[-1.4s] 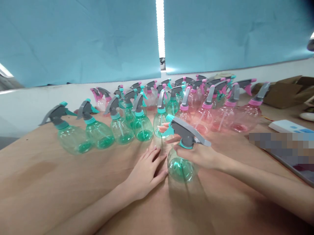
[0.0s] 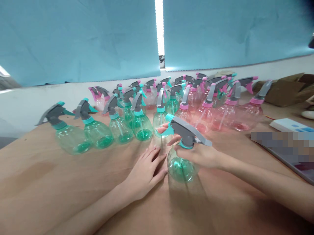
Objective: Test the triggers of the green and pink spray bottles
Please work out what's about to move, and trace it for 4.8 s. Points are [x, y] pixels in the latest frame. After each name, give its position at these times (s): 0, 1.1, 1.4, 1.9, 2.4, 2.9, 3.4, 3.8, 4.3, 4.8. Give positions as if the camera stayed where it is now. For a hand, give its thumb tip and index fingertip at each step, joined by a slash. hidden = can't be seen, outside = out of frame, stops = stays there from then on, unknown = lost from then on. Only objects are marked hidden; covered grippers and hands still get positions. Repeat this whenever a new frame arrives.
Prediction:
right hand: [175, 149]/[158, 133] [180, 147]/[168, 141] [175, 147]/[160, 128] [174, 146]/[162, 126] [175, 147]/[162, 126] [174, 145]/[161, 127] [177, 146]/[165, 134] [180, 147]/[171, 141] [175, 145]/[162, 126] [176, 146]/[168, 139]

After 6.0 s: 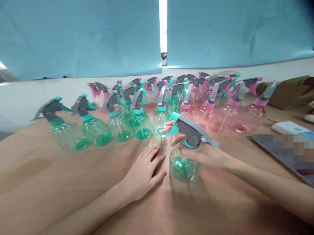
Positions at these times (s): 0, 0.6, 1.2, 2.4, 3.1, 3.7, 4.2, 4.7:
green spray bottle with grey trigger head: [187, 155] [189, 153] [186, 148] [1, 184] [37, 145] [37, 139] stops
green spray bottle with grey trigger head: [66, 131] [66, 131] [66, 131] [66, 131] [66, 131] [59, 152] [87, 190] [167, 175]
left hand: [166, 170]/[167, 156] [166, 172]/[166, 156] [163, 173]/[165, 155] [27, 190]/[23, 170] [49, 150]/[38, 140] [22, 171]/[10, 157] [94, 224]/[97, 172] [188, 211]/[163, 154]
right hand: [178, 147]/[163, 130] [182, 147]/[168, 136] [179, 144]/[165, 128] [3, 163]/[32, 140] [47, 144]/[70, 126] [41, 163]/[64, 143] [71, 226]/[84, 183] [148, 163]/[153, 148]

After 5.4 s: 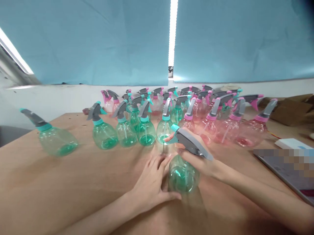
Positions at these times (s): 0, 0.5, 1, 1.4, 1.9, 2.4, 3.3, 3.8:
left hand: [183, 202]/[176, 155] [183, 198]/[175, 158] [182, 195]/[174, 162] [181, 194]/[173, 161] [181, 193]/[173, 162] stops
right hand: [182, 152]/[172, 145] [185, 153]/[188, 151] [180, 149]/[169, 142] [175, 153]/[164, 134] [177, 154]/[163, 133] [176, 153]/[163, 136] [180, 154]/[176, 147] [178, 152]/[164, 133]

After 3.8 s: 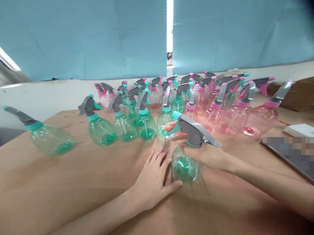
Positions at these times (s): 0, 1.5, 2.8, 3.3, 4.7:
right hand: [180, 145]/[163, 126] [178, 145]/[163, 125] [184, 146]/[169, 132] [183, 146]/[166, 131] [182, 146]/[167, 124]

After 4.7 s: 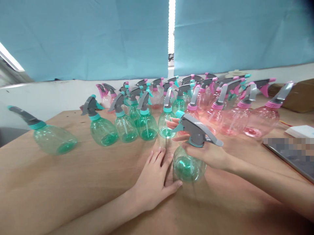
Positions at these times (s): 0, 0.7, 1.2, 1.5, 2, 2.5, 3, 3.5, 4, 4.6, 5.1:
green spray bottle with grey trigger head: [191, 155] [191, 155] [193, 155] [193, 155] [192, 155] [192, 155] [192, 155] [192, 154] [192, 153] [191, 151] [154, 164]
right hand: [184, 146]/[169, 124] [184, 146]/[169, 126] [186, 146]/[182, 140] [186, 147]/[178, 139] [181, 145]/[169, 126] [180, 145]/[168, 123] [181, 144]/[169, 125] [187, 147]/[174, 139] [188, 146]/[174, 136] [182, 143]/[167, 117] [140, 151]/[136, 132]

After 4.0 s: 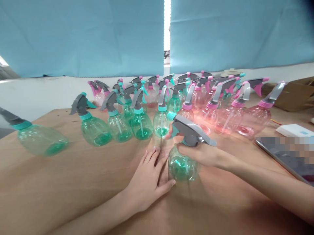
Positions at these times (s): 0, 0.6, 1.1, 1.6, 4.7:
green spray bottle with grey trigger head: [184, 154] [184, 152] [145, 166] [18, 184] [64, 133]
green spray bottle with grey trigger head: [94, 126] [94, 126] [94, 126] [94, 126] [190, 166]
left hand: [175, 183]/[170, 155] [174, 181]/[169, 154] [155, 190]/[145, 154] unknown
right hand: [181, 147]/[168, 137] [175, 144]/[160, 117] [131, 153]/[128, 133] [28, 182]/[50, 145] unknown

